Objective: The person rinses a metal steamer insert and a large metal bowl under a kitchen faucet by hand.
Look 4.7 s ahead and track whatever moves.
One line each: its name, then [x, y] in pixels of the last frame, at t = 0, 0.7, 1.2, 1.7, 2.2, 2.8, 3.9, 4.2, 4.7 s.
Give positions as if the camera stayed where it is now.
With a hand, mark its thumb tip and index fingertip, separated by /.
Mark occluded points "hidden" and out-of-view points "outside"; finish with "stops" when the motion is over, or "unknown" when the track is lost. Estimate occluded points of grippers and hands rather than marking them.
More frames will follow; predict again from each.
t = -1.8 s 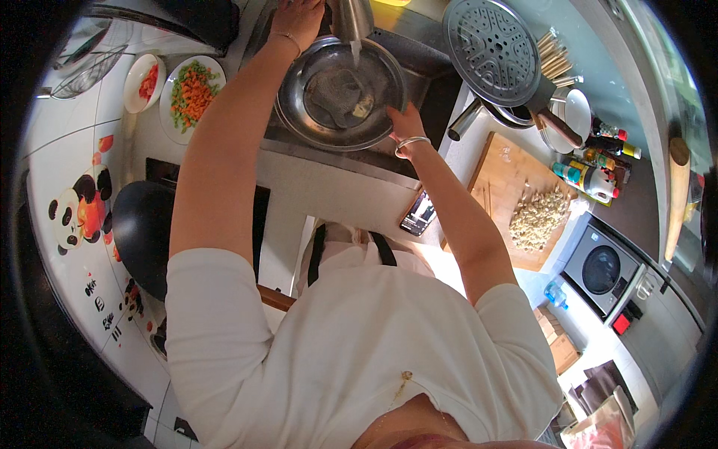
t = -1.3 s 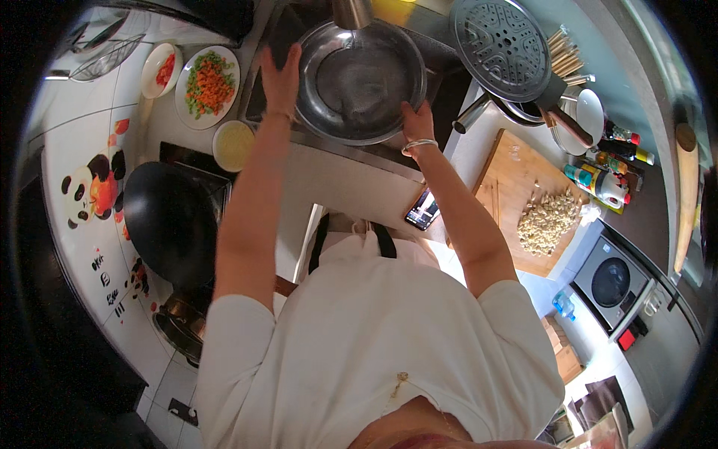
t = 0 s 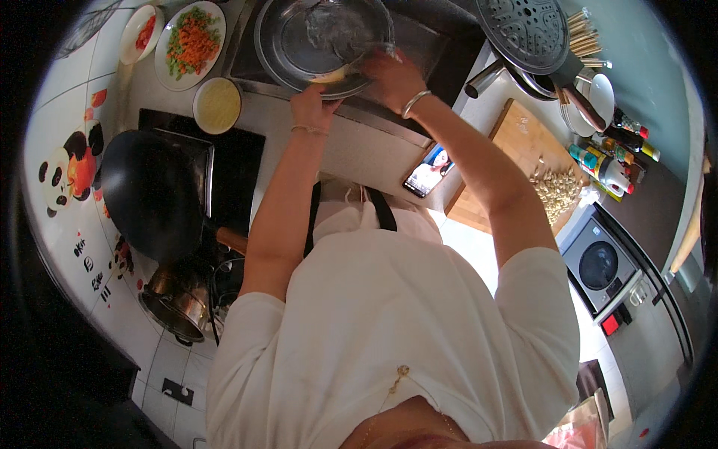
large stainless steel bowl: [324, 37] [309, 30] [316, 41] [323, 35] [334, 33] [331, 40] [331, 43] [335, 38] [329, 41]
gray mesh dishcloth: [350, 47] [334, 30] [342, 51] [347, 40] [355, 32] [355, 37] [355, 52] [365, 57] [354, 63]
left hand: [319, 82]/[326, 80] [324, 72]/[332, 64] [332, 86]/[336, 79] [334, 82]/[338, 79] [332, 83]/[339, 81] [334, 84]/[337, 81] [332, 97]/[331, 88] [340, 88]/[343, 81] [335, 91]/[335, 84]
right hand: [374, 76]/[362, 67] [357, 68]/[357, 64] [354, 83]/[347, 76] [367, 73]/[359, 69] [379, 66]/[372, 64] [380, 70]/[374, 64] [383, 82]/[371, 72] [385, 82]/[374, 75] [369, 96]/[363, 86]

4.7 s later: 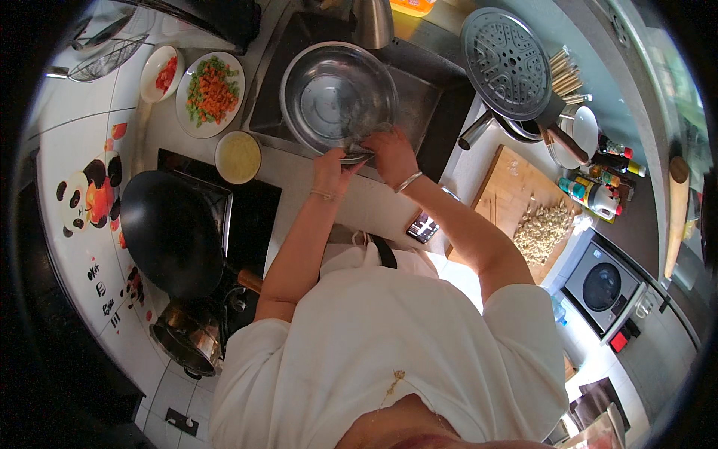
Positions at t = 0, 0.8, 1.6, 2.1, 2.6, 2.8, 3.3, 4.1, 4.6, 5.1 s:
large stainless steel bowl: [339, 100] [336, 87] [349, 100] [353, 104] [349, 98] [336, 97] [345, 126] [347, 129] [356, 108] [365, 110]
gray mesh dishcloth: [361, 121] [392, 88] [389, 80] [396, 87] [393, 85] [368, 106] [354, 133] [352, 126] stops
left hand: [345, 147]/[345, 140] [336, 139]/[339, 130] [350, 150]/[346, 139] [349, 155]/[351, 147] [344, 146]/[344, 137] [335, 143]/[339, 137] [329, 167]/[333, 165] [317, 167]/[309, 165] [321, 145]/[319, 143] [330, 144]/[326, 136]
right hand: [375, 151]/[370, 141] [394, 99]/[398, 72] [400, 81]/[398, 71] [405, 88]/[404, 79] [402, 90]/[401, 80] [386, 118]/[385, 111] [362, 122]/[364, 123] [383, 52]/[384, 44] [339, 4]/outside [358, 7]/outside

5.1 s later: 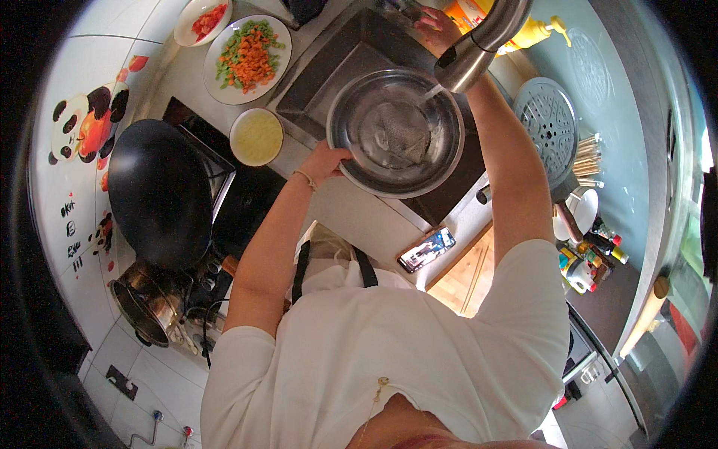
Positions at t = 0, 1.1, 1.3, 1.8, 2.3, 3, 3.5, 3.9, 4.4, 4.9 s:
large stainless steel bowl: [395, 132] [375, 150] [373, 157] [356, 167] [359, 176] [362, 185] stops
gray mesh dishcloth: [398, 132] [398, 132] [398, 132] [357, 200] [347, 196] [326, 190] [327, 202] [323, 202] [328, 190] [320, 186]
left hand: [351, 154]/[348, 144] [332, 171]/[327, 164] [334, 178]/[328, 168] [327, 201]/[303, 195] [312, 178]/[297, 147] [314, 188]/[302, 170] [315, 188]/[303, 171] [314, 181]/[302, 168] [311, 179]/[305, 148] [316, 183]/[305, 152]
right hand: [428, 30]/[424, 9] [419, 28]/[409, 15] [428, 43]/[427, 31] [355, 201]/[356, 181] [354, 194]/[349, 172] [331, 187]/[323, 166] [327, 202]/[315, 181] [327, 201]/[315, 182] [327, 187]/[327, 167] [321, 170]/[323, 166]

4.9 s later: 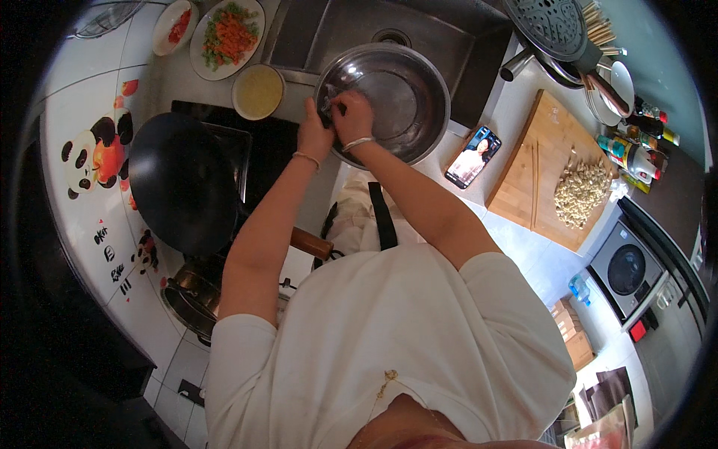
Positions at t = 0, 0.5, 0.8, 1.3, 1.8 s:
gray mesh dishcloth: [330, 110] [332, 101] [339, 91] [335, 95] [333, 117]
right hand: [334, 107]/[335, 103] [340, 94]/[342, 91] [345, 81]/[350, 80] [339, 85]/[344, 85] [334, 106]/[337, 102]

